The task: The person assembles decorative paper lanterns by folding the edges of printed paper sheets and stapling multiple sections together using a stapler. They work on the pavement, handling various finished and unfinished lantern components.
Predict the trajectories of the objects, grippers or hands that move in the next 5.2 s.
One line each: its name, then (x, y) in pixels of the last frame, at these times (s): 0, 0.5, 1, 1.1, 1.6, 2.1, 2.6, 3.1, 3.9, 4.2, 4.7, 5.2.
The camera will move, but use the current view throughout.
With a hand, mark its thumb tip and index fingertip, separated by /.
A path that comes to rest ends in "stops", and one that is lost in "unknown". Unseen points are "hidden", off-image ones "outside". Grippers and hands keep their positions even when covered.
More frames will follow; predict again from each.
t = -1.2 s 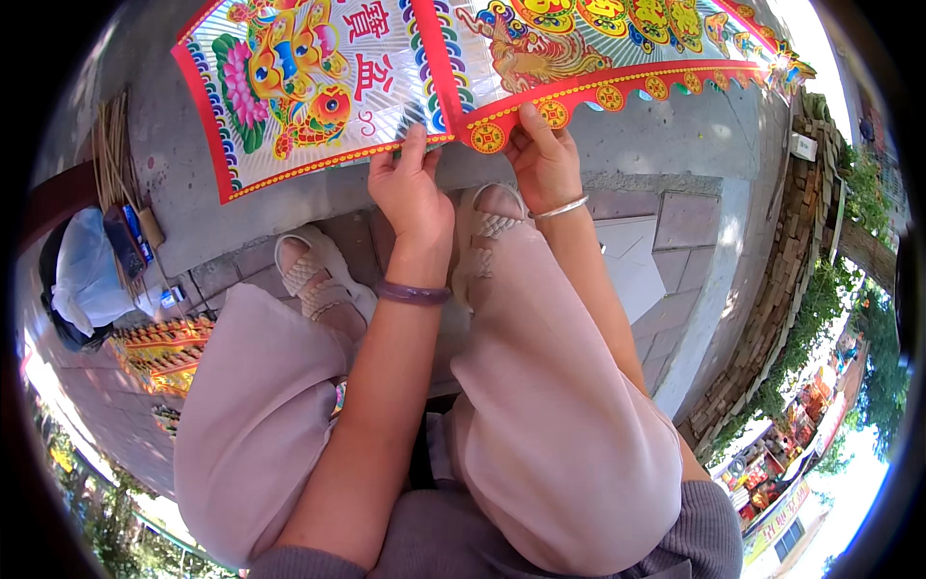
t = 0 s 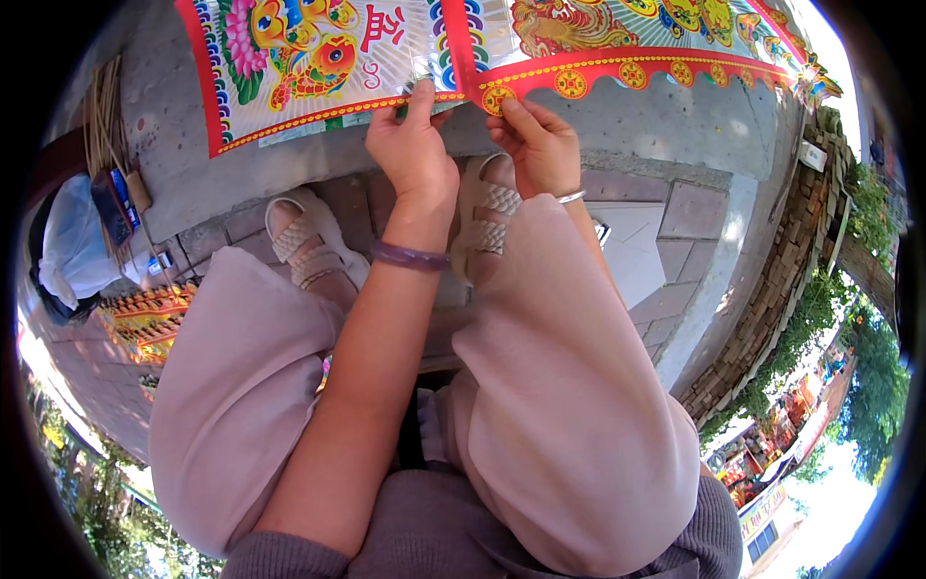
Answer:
colorful printed paper lantern panel with red scalloped border: (535, 36) (533, 35) (531, 37) (534, 37) (544, 37) (528, 26) (538, 17) (528, 14) outside outside (452, 5) (453, 5)
white plier stapler: (599, 232) (599, 232) (599, 232) (599, 232) (599, 232) (622, 224) (493, 150) (479, 138) (559, 100) stops
left hand: (422, 82)/(414, 83) (465, 89)/(462, 91) (468, 88)/(464, 92) (470, 89)/(467, 93) (473, 87)/(463, 86) (467, 89)/(459, 87) (473, 82)/(467, 81) (471, 84)/(470, 84) (343, 49)/(337, 53) (368, 67)/(375, 68) (504, 56)/(505, 68) (516, 66)/(518, 69)
right hand: (510, 101)/(502, 99) (510, 99)/(500, 97) (510, 100)/(499, 100) (513, 100)/(502, 99) (583, 241)/(623, 237) (610, 257)/(586, 233) (530, 210)/(516, 188) (511, 205)/(510, 181) (579, 90)/(578, 73) (599, 70)/(589, 73) (587, 79)/(578, 79) (583, 82)/(576, 79)

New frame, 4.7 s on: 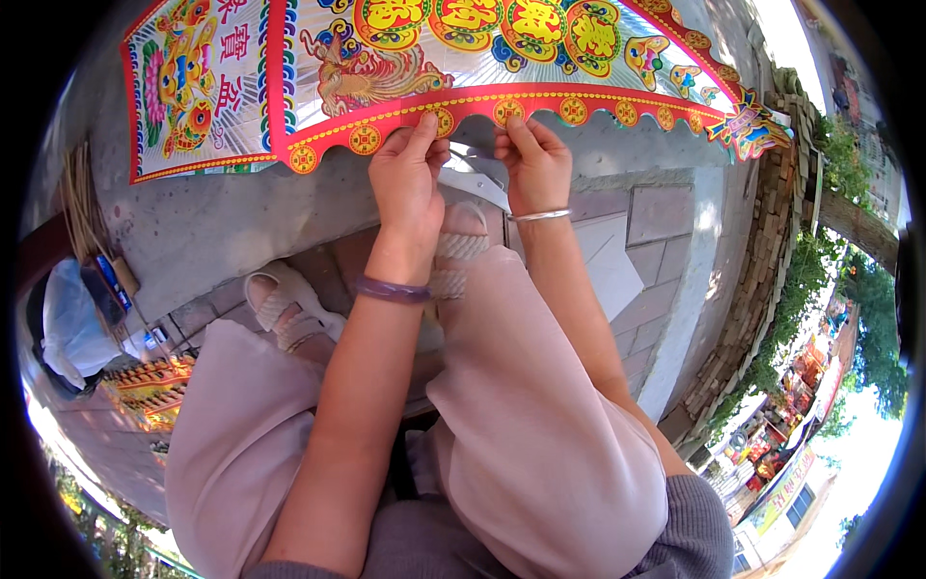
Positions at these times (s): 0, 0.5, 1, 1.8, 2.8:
colorful printed paper lantern panel with red scalloped border: (370, 72) (372, 72) (363, 71) (353, 72) (346, 70)
white plier stapler: (470, 177) (470, 177) (470, 177) (522, 179) (514, 153)
left hand: (426, 114)/(430, 126) (440, 121)/(444, 123) (483, 111)/(476, 114) (475, 112)/(466, 117) (459, 107)/(449, 109)
right hand: (513, 117)/(505, 118) (510, 121)/(504, 119) (504, 159)/(512, 127) (516, 237)/(515, 220) (512, 198)/(533, 169)

